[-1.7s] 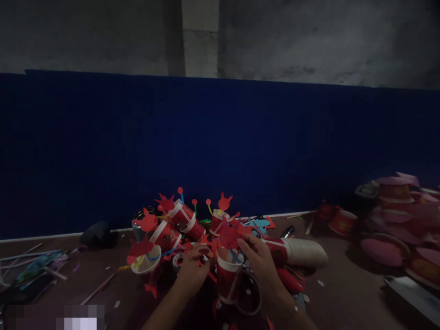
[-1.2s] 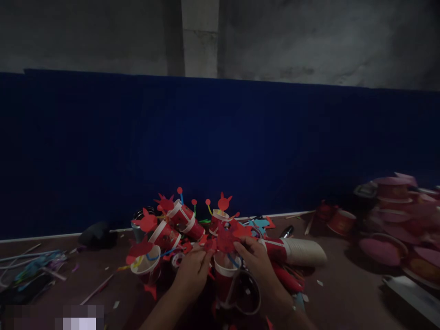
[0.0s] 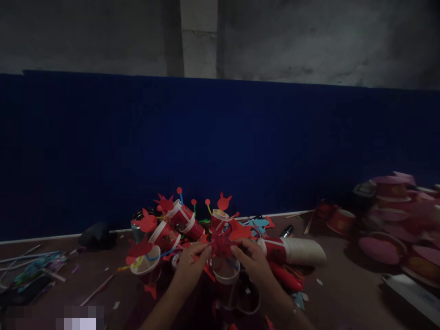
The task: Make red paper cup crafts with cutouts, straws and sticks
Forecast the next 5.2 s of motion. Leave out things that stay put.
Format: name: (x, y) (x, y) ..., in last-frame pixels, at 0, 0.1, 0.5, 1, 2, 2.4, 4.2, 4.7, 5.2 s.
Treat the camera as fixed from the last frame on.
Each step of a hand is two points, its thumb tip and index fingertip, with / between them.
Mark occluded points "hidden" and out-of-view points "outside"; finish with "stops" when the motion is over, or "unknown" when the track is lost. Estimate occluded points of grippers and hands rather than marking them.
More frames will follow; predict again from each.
red paper cup craft with cutouts and straws: (225, 280) (225, 280) (222, 283) (222, 282) (214, 272) (218, 253) (210, 241) (210, 241) hidden
plain red paper cup: (273, 250) (273, 250) (273, 250) (273, 250) (273, 250) (273, 250) (272, 251) (261, 246) (220, 280)
left hand: (211, 246)/(217, 252) (211, 247)/(216, 253) (211, 248)/(213, 258) (212, 249)/(216, 247) (202, 239)/(201, 244) (200, 239)/(199, 233) unknown

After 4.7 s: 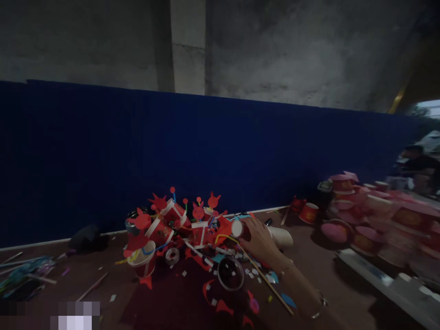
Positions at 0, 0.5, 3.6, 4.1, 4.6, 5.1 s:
plain red paper cup: (242, 230) (208, 246) hidden hidden (180, 256) (182, 256)
black-handled scissors: (230, 273) hidden (211, 234) (209, 217) (213, 237) (210, 255)
right hand: (243, 236)/(239, 223) (212, 262)/(216, 237) (200, 243)/(202, 240) (201, 225)/(205, 220) (209, 241)/(208, 228) (204, 263)/(209, 233)

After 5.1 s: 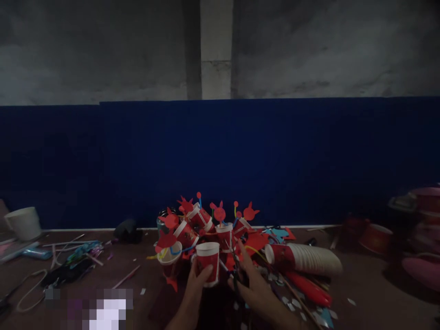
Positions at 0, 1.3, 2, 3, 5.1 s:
black-handled scissors: (237, 270) (234, 286) (236, 287) (240, 283) (236, 277)
left hand: (210, 264)/(204, 251) (208, 266)/(204, 259) (209, 268)/(208, 264) (212, 269)/(215, 268) (206, 265)/(201, 257)
right hand: (232, 277)/(236, 243) (242, 308)/(218, 267) (243, 311)/(220, 273) (233, 280)/(226, 281) (234, 300)/(222, 250)

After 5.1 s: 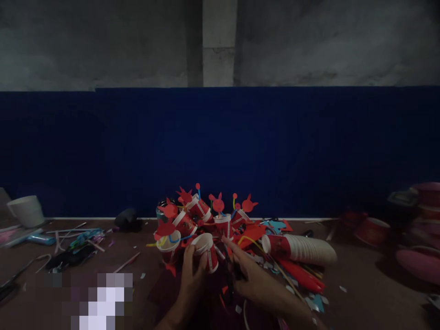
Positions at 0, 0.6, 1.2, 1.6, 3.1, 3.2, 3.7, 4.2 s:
plain red paper cup: (206, 254) (206, 254) (206, 253) (208, 255) (211, 252) (212, 253) (213, 257) (215, 265)
black-handled scissors: (233, 264) (227, 268) (228, 271) (227, 272) (235, 263) (236, 261) (233, 266) (247, 244)
left hand: (204, 252)/(199, 246) (206, 253)/(204, 251) (208, 255)/(207, 253) (212, 258)/(213, 257) (212, 258)/(196, 234) (212, 259)/(196, 234) (211, 255)/(198, 235) (205, 251)/(204, 244)
right hand: (230, 285)/(220, 239) (233, 278)/(217, 256) (222, 258)/(226, 289) (232, 282)/(218, 261) (227, 253)/(225, 268) (227, 254)/(229, 277) (239, 267)/(230, 266) (240, 250)/(236, 244)

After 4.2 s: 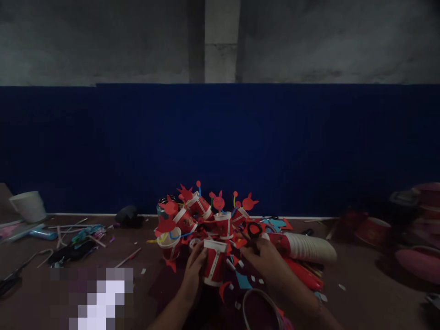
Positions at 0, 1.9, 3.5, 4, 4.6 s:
plain red paper cup: (214, 262) (208, 251) (207, 251) (206, 250) (210, 253)
black-handled scissors: (247, 242) (234, 271) (227, 281) (233, 269) (235, 265)
left hand: (205, 248)/(204, 241) (210, 253)/(205, 249) (209, 253)/(209, 253) (208, 253)/(209, 253) (215, 258)/(217, 261)
right hand: (240, 248)/(236, 242) (232, 272)/(223, 263) (227, 287)/(219, 271) (225, 273)/(218, 271) (222, 263)/(224, 276)

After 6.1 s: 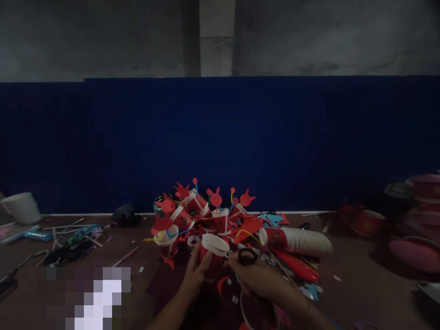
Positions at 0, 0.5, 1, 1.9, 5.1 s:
plain red paper cup: (214, 256) (213, 256) (212, 254) (201, 246) (197, 243)
black-handled scissors: (239, 258) (233, 272) (235, 265) (234, 266) (223, 278)
left hand: (209, 251)/(207, 240) (209, 247)/(207, 241) (208, 247)/(202, 237) (198, 238)/(205, 240) (195, 241)/(212, 251)
right hand: (230, 257)/(230, 279) (236, 262)/(231, 265) (232, 267)/(233, 278) (228, 265)/(224, 274) (216, 285)/(213, 278)

